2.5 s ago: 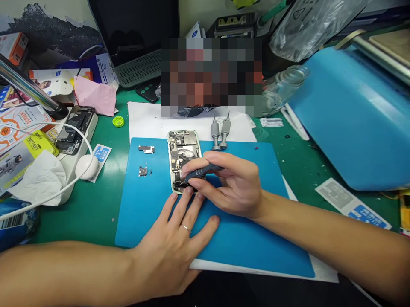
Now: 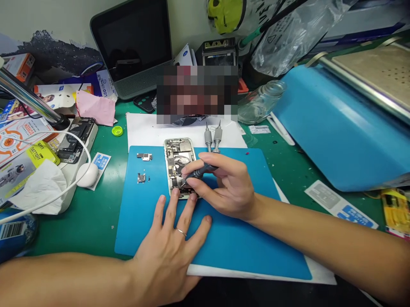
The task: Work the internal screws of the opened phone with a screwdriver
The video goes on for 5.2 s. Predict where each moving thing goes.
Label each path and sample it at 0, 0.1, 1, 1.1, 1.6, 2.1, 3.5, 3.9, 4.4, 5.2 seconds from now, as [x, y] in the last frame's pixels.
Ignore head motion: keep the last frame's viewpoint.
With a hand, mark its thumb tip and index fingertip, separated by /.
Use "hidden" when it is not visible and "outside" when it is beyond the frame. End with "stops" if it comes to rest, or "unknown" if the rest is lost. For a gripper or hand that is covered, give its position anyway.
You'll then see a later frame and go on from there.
dark gray precision screwdriver: [196, 174] [197, 174] [182, 180] [183, 177] [182, 176] [180, 179] [178, 182] [178, 182] [178, 180] [178, 178]
right hand: [190, 182]/[199, 158] [190, 182]/[201, 157] [180, 188]/[185, 164] [180, 187]/[185, 164] [178, 185]/[179, 165] [174, 188]/[172, 171] [175, 187]/[171, 176] [174, 191]/[169, 177] [175, 187]/[170, 174] [175, 186]/[170, 169]

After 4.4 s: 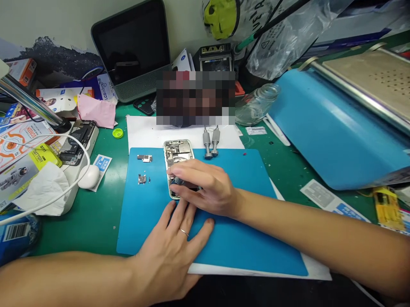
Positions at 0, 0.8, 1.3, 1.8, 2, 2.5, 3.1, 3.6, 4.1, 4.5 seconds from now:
dark gray precision screwdriver: [178, 181] [178, 179] [179, 177] [178, 179] [179, 178] [179, 179] [184, 170] [185, 169] [192, 167] [195, 163]
left hand: [207, 269]/[212, 219] [207, 271]/[212, 219] [207, 270]/[212, 219] [208, 270]/[212, 218] [207, 269]/[212, 218] [207, 270]/[212, 218] [205, 272]/[212, 220] [205, 273]/[211, 220] [209, 245]/[192, 219] [205, 241]/[187, 199]
right hand: [174, 188]/[170, 175] [175, 186]/[170, 170] [176, 184]/[171, 167] [174, 187]/[170, 170] [177, 185]/[171, 168] [174, 186]/[171, 169] [178, 182]/[182, 154] [179, 181]/[184, 152] [184, 177]/[193, 149] [187, 172]/[197, 142]

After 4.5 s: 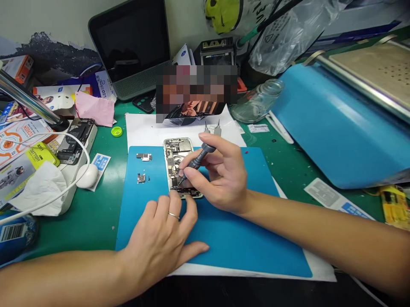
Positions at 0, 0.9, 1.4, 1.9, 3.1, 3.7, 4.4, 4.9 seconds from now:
left hand: [205, 242]/[187, 198] [205, 241]/[184, 187] stops
right hand: [187, 171]/[198, 139] [186, 171]/[194, 140] [187, 169]/[197, 136] [186, 170]/[195, 137] [187, 169]/[194, 137] [187, 169]/[194, 137] [184, 177]/[192, 148] [187, 176]/[202, 144]

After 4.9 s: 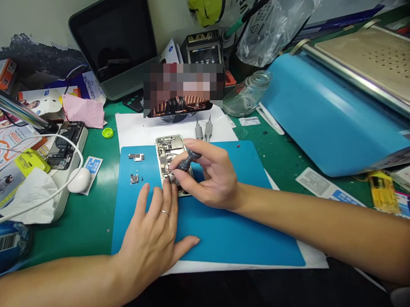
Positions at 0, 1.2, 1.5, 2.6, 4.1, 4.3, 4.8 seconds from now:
dark gray precision screwdriver: [184, 163] [206, 156] [240, 131] [196, 133] [190, 139] stops
light gray precision screwdriver: [208, 131] [208, 131] [208, 131] hidden [226, 135] [223, 135] [203, 164]
left hand: [198, 235]/[177, 188] [205, 249]/[194, 203] [204, 249]/[188, 198] [202, 248]/[195, 199] [201, 247]/[186, 197] [200, 247]/[183, 198] [208, 268]/[178, 197]
right hand: [178, 175]/[185, 143] [192, 166]/[205, 134] [243, 126]/[225, 128] [203, 151]/[197, 150] [248, 112]/[232, 114] [225, 126]/[223, 112] [191, 174]/[231, 132]

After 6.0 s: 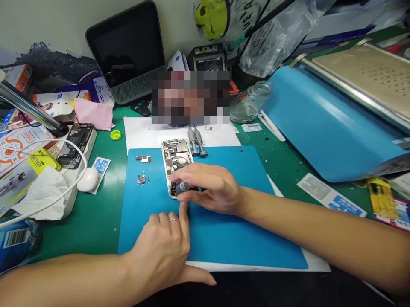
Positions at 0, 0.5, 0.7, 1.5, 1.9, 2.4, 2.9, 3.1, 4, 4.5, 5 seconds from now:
left hand: [215, 288]/[181, 204] [215, 287]/[177, 210] [216, 286]/[175, 216] [215, 285]/[179, 209] [215, 285]/[179, 210] [217, 286]/[181, 206] [216, 287]/[185, 200] stops
right hand: [179, 198]/[179, 179] [179, 193]/[175, 181] [181, 195]/[177, 185] [182, 193]/[178, 181] [179, 196]/[175, 183] [182, 188]/[178, 175] [181, 187]/[185, 166] [183, 186]/[189, 165] [182, 189]/[184, 168] [183, 188]/[185, 167] [184, 187]/[188, 165]

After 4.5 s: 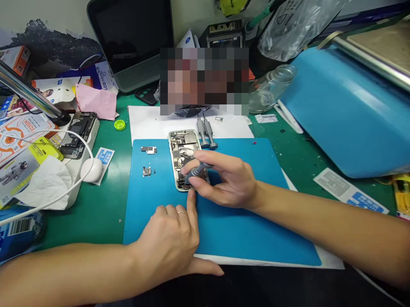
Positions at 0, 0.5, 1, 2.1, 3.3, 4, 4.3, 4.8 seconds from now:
light gray precision screwdriver: [197, 171] [199, 169] [199, 167] [223, 153] [210, 153] [251, 133] [226, 133] [217, 138]
left hand: [222, 276]/[190, 196] [223, 277]/[191, 194] [223, 278]/[192, 193] [195, 180]/[192, 182] [159, 193]/[158, 183] [199, 222]/[187, 191] stops
right hand: [192, 180]/[199, 155] [193, 178]/[203, 153] [193, 177]/[205, 152] [208, 167]/[239, 132] [198, 167]/[207, 137] [226, 146]/[235, 121] [232, 130]/[215, 132] [223, 135]/[210, 137]

